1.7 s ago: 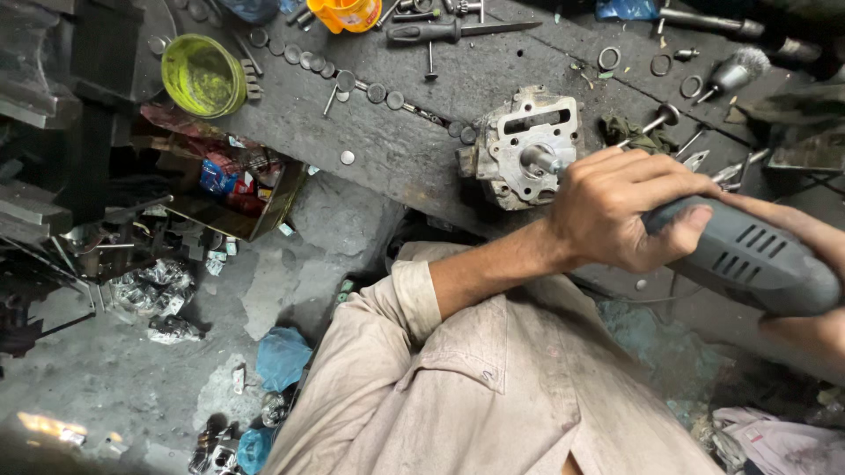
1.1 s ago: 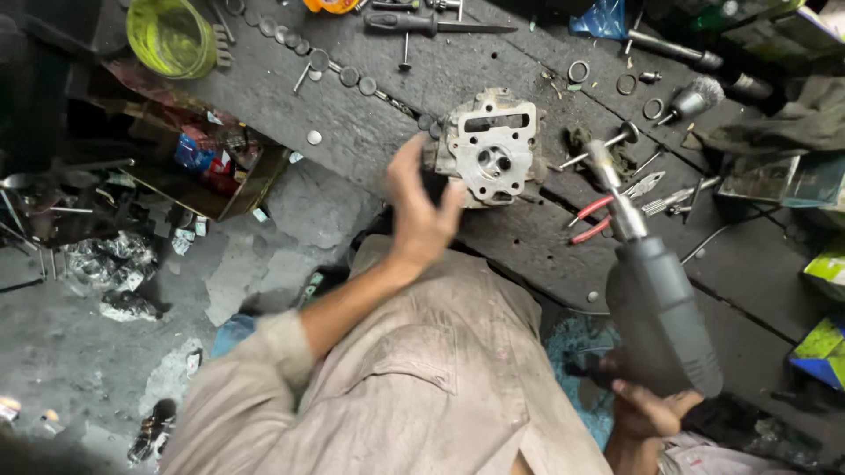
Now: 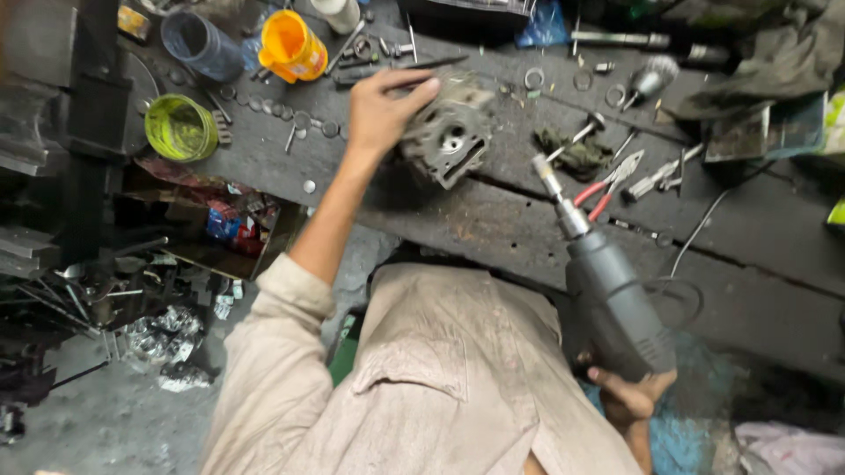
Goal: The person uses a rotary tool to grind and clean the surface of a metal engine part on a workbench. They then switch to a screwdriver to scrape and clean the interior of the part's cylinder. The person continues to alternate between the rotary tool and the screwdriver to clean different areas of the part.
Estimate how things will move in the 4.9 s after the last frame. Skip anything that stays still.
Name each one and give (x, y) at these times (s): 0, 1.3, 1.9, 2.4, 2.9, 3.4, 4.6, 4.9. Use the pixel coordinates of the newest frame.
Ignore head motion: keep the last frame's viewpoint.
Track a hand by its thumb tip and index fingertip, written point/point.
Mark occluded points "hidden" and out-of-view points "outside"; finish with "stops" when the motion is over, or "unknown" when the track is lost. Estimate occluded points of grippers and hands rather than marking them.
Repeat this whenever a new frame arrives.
gray electric drill with grinding bit: (610, 293) (570, 199) (559, 252) (537, 248) (535, 254) (548, 263) (516, 252) (567, 257)
metal engine cylinder head: (446, 132) (443, 101) (448, 109) (454, 117) (450, 112) (451, 111) (445, 124) (438, 120)
left hand: (435, 85)/(427, 72) (397, 53)/(451, 72) (399, 55)/(448, 75) (416, 61)/(454, 70) (388, 62)/(441, 73) (379, 101)/(397, 98) (420, 83)/(434, 83) (388, 109)/(383, 79)
right hand: (594, 365)/(625, 337) (651, 275)/(603, 170) (569, 334)/(591, 236) (561, 335)/(582, 246) (574, 323)/(578, 247) (560, 320)/(593, 256) (545, 317)/(556, 243) (578, 332)/(604, 257)

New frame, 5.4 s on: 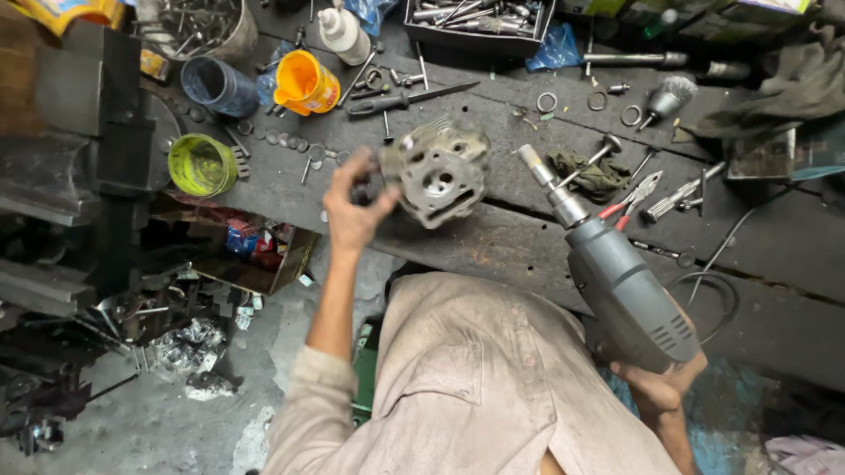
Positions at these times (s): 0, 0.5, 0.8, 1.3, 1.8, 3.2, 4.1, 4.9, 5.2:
gray electric drill with grinding bit: (623, 288) (606, 290) (547, 270) (489, 260) (491, 250) (541, 221) (596, 249) (609, 284) (566, 294)
metal engine cylinder head: (437, 173) (432, 161) (432, 161) (429, 159) (435, 155) (415, 142) (415, 142) (504, 151) (510, 151)
left hand: (401, 190)/(364, 150) (389, 174)/(370, 152) (376, 132)/(384, 113) (348, 146)/(377, 118) (378, 147)/(388, 129) (552, 257)/(539, 167) (545, 220)/(555, 176) (557, 105)/(543, 102) (551, 116)/(542, 107)
right hand: (616, 365)/(653, 309) (602, 360)/(636, 290) (558, 331)/(588, 272) (532, 338)/(519, 236) (547, 331)/(534, 222) (584, 306)/(586, 212) (631, 346)/(630, 283) (602, 369)/(647, 300) (587, 362)/(618, 301)

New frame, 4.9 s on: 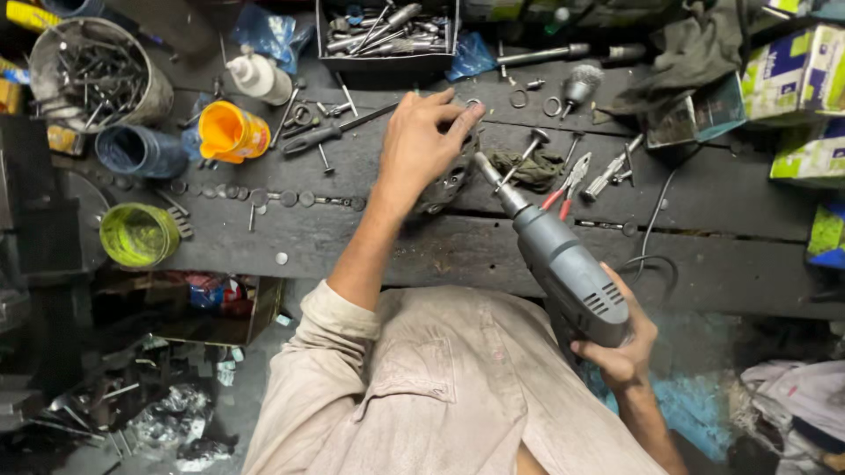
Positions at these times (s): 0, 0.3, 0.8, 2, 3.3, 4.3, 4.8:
gray electric drill with grinding bit: (565, 268) (529, 286) (548, 272) (516, 290) (553, 285) (568, 281) (576, 300)
metal engine cylinder head: (440, 165) (445, 164) (443, 168) (453, 165) (446, 174) (443, 149) (443, 144)
left hand: (478, 114)/(466, 112) (475, 125)/(465, 118) (473, 126)/(465, 120) (466, 110)/(454, 108) (468, 145)/(463, 119) (455, 132)/(460, 118) (455, 132)/(459, 121)
right hand: (575, 350)/(601, 276) (561, 346)/(578, 282) (587, 357)/(573, 271) (544, 366)/(551, 287) (572, 363)/(583, 281) (610, 353)/(607, 267) (618, 363)/(604, 280)

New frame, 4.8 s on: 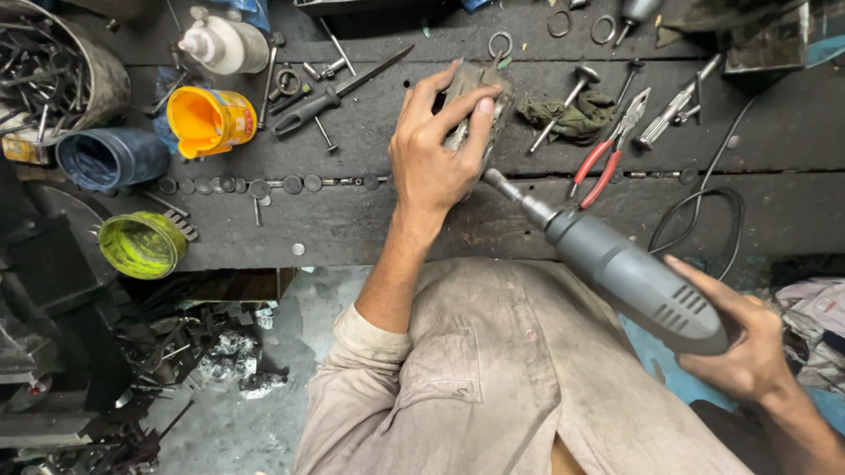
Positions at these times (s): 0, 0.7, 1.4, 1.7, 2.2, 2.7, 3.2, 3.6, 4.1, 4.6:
gray electric drill with grinding bit: (627, 277) (613, 257) (628, 238) (624, 238) (642, 273) (659, 263) (603, 240) (609, 237) (657, 258) (649, 279)
metal engine cylinder head: (471, 121) (471, 124) (471, 123) (472, 125) (468, 132) (408, 163) (393, 172) (393, 170) (396, 221) (406, 236)
left hand: (487, 106)/(492, 90) (485, 103)/(490, 79) (484, 101)/(490, 81) (484, 101)/(490, 80) (456, 96)/(457, 71) (386, 224)/(354, 192) (345, 197)/(300, 174) (331, 137)/(303, 117) (420, 273)/(388, 270) (382, 160)/(370, 151)
right hand: (673, 345)/(663, 257) (667, 338)/(663, 245) (701, 322)/(670, 216) (689, 323)/(657, 229) (654, 342)/(653, 271) (654, 353)/(649, 290) (639, 317)/(625, 257) (647, 313)/(627, 255) (692, 325)/(664, 278) (688, 336)/(669, 254)

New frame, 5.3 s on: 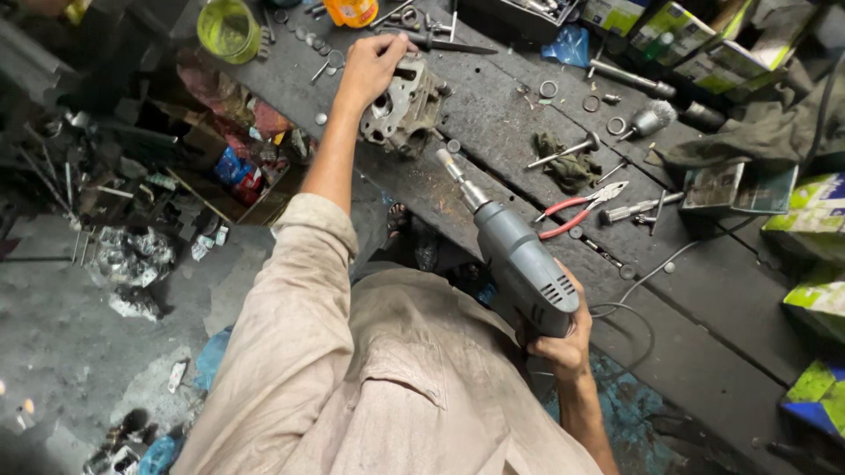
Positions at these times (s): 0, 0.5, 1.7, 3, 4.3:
gray electric drill with grinding bit: (522, 264) (499, 180) (487, 172) stops
metal engine cylinder head: (400, 106) (402, 98) (403, 102) (404, 126) (394, 126)
left hand: (416, 25)/(419, 36) (408, 32)/(414, 41) (406, 73)/(409, 44) (376, 101)/(367, 92) (426, 104)/(416, 80)
right hand: (537, 341)/(553, 261) (508, 255)/(503, 195) (494, 246)/(484, 176) (624, 83)/(646, 78) (640, 29)/(667, 37)

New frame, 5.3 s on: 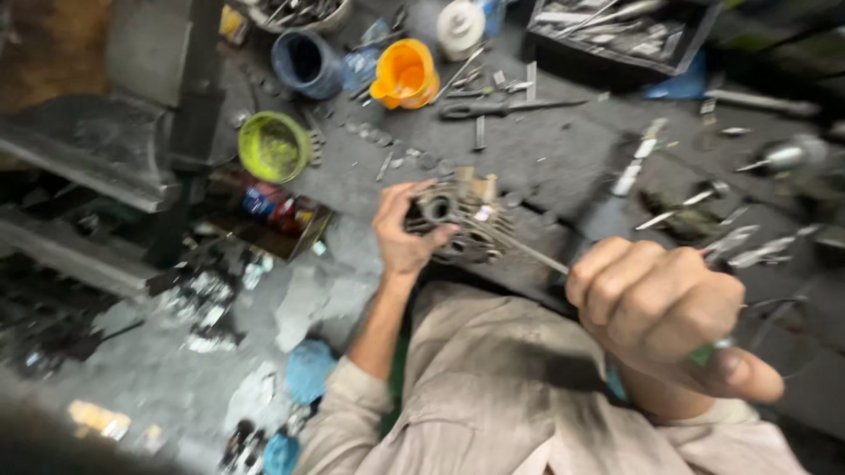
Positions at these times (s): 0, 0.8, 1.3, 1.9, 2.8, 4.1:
metal engine cylinder head: (458, 220) (510, 196) (509, 194) (508, 192) (520, 204) (562, 236)
green-handled screwdriver: (568, 270) (544, 192) (545, 188) (534, 202) (649, 223) (674, 285)
left hand: (465, 228)/(430, 186) (518, 211)/(496, 160) (513, 216)/(491, 160) (510, 219)/(490, 161) (530, 224)/(499, 143) (597, 256)/(555, 215)
right hand: (752, 352)/(666, 347) (610, 241)/(608, 263) (627, 221)/(647, 238) (597, 260)/(606, 270) (566, 346)/(587, 336) (769, 321)/(730, 331)

